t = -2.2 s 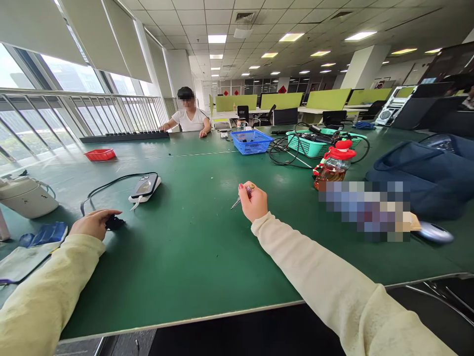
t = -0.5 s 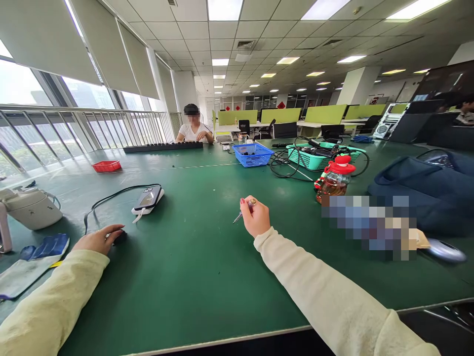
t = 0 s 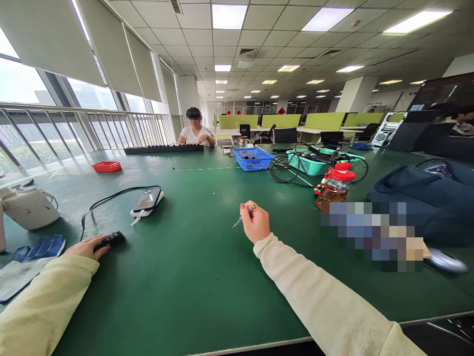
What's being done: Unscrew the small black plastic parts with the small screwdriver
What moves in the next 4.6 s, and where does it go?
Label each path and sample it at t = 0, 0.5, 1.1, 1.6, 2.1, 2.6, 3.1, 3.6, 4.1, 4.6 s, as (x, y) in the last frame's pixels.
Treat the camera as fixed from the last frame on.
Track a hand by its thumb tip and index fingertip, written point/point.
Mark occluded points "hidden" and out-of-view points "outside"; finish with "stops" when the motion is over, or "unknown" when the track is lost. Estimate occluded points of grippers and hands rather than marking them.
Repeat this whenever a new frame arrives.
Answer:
small clear-handled screwdriver: (243, 217) (244, 217) (243, 217) (244, 217) (244, 217) (247, 215) (257, 212) (247, 220) (233, 237) (224, 265)
black plastic housing: hidden hidden (119, 236) (120, 235) (135, 240) (166, 249) (226, 233) stops
right hand: (242, 206)/(245, 218) (243, 205)/(246, 218) (243, 205)/(245, 218) (243, 205)/(246, 218) (244, 204)/(247, 218) (242, 202)/(249, 215) (259, 193)/(260, 207) (243, 206)/(248, 221) (223, 234)/(233, 242) (207, 276)/(222, 265)

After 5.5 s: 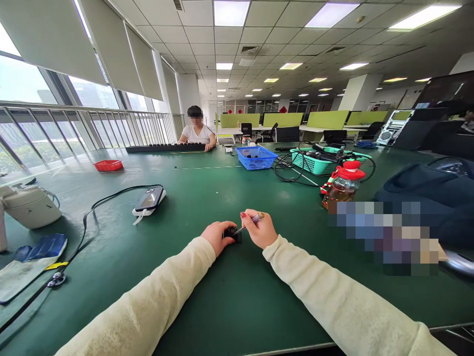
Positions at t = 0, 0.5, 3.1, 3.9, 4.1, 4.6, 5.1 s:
small clear-handled screwdriver: (248, 223) (256, 205) (246, 220) (243, 216) (236, 223) (251, 211) (244, 213)
right hand: (242, 211)/(247, 229) (259, 194)/(263, 203) (243, 203)/(249, 211) (236, 209)/(242, 217) (231, 214)/(238, 221) (249, 197)/(253, 209) (241, 200)/(246, 210)

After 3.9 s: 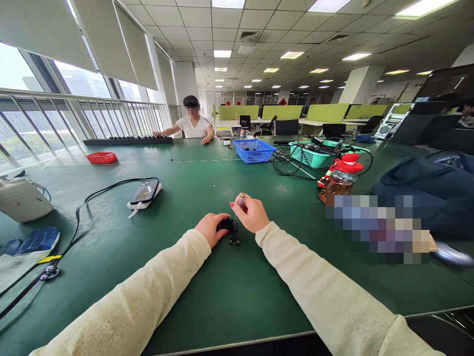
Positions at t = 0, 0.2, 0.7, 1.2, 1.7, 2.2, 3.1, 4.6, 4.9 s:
small clear-handled screwdriver: (239, 209) (232, 216) (247, 204) (240, 206) (238, 209) (257, 198) (254, 200) stops
black plastic housing: (227, 225) (224, 226) (229, 225) (230, 226) (230, 225) (227, 224) (227, 227) (118, 230) (118, 230)
left hand: (225, 231)/(229, 217) (226, 231)/(227, 219) (226, 232)/(229, 217) (225, 230)/(230, 217) (225, 229)/(230, 216) (211, 217)/(222, 205) (232, 234)/(233, 231) (111, 204)/(116, 204) (110, 209)/(117, 211)
right hand: (232, 202)/(239, 210) (227, 207)/(235, 213) (245, 190)/(249, 202) (237, 193)/(242, 203) (230, 200)/(237, 209) (261, 185)/(259, 193) (255, 187)/(256, 195) (252, 188)/(252, 197) (252, 189)/(252, 197)

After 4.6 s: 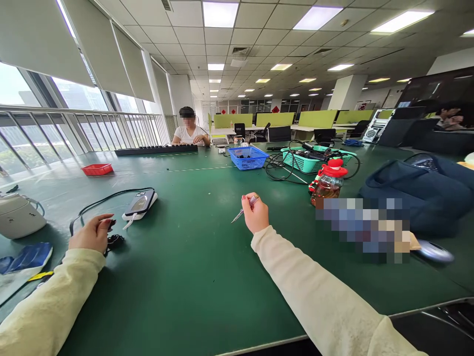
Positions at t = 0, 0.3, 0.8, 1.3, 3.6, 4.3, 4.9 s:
left hand: (107, 217)/(112, 216) (105, 222)/(113, 223) (110, 229)/(116, 227) (110, 232)/(116, 228) unknown

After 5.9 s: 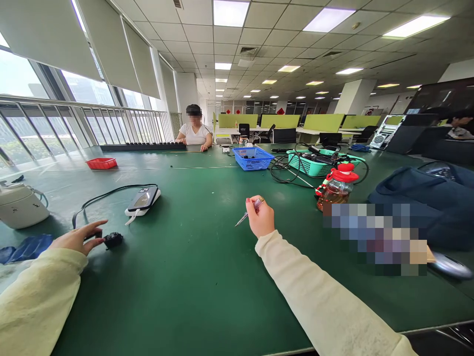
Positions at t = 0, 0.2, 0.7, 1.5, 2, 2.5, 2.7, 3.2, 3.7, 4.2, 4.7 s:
black plastic housing: (113, 239) (115, 232) (114, 233) (115, 237) (119, 227) (223, 330) (229, 243) (233, 237) stops
left hand: (101, 231)/(106, 220) (117, 229)/(126, 219) (118, 231)/(125, 225) (120, 236)/(126, 226) (121, 225)/(124, 218) (198, 352)/(223, 336) (228, 245)/(235, 235) (236, 245)/(238, 229) (235, 245)/(237, 230) stops
right hand: (248, 199)/(249, 209) (248, 199)/(248, 209) (248, 199)/(249, 208) (248, 199)/(249, 208) (248, 199)/(249, 208) (248, 199)/(249, 208) (247, 199)/(248, 208) (257, 193)/(256, 206) (254, 196)/(256, 210) (249, 197)/(253, 211) (250, 199)/(253, 211)

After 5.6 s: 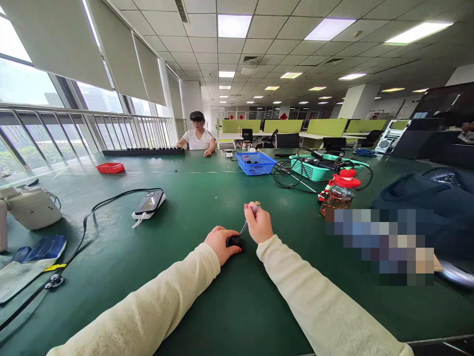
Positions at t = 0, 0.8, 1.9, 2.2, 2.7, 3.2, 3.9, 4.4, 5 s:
small black insert with metal contacts: hidden hidden hidden hidden hidden hidden hidden (233, 233) (233, 264)
left hand: (239, 249)/(239, 234) (238, 249)/(239, 235) (235, 245)/(236, 231) stops

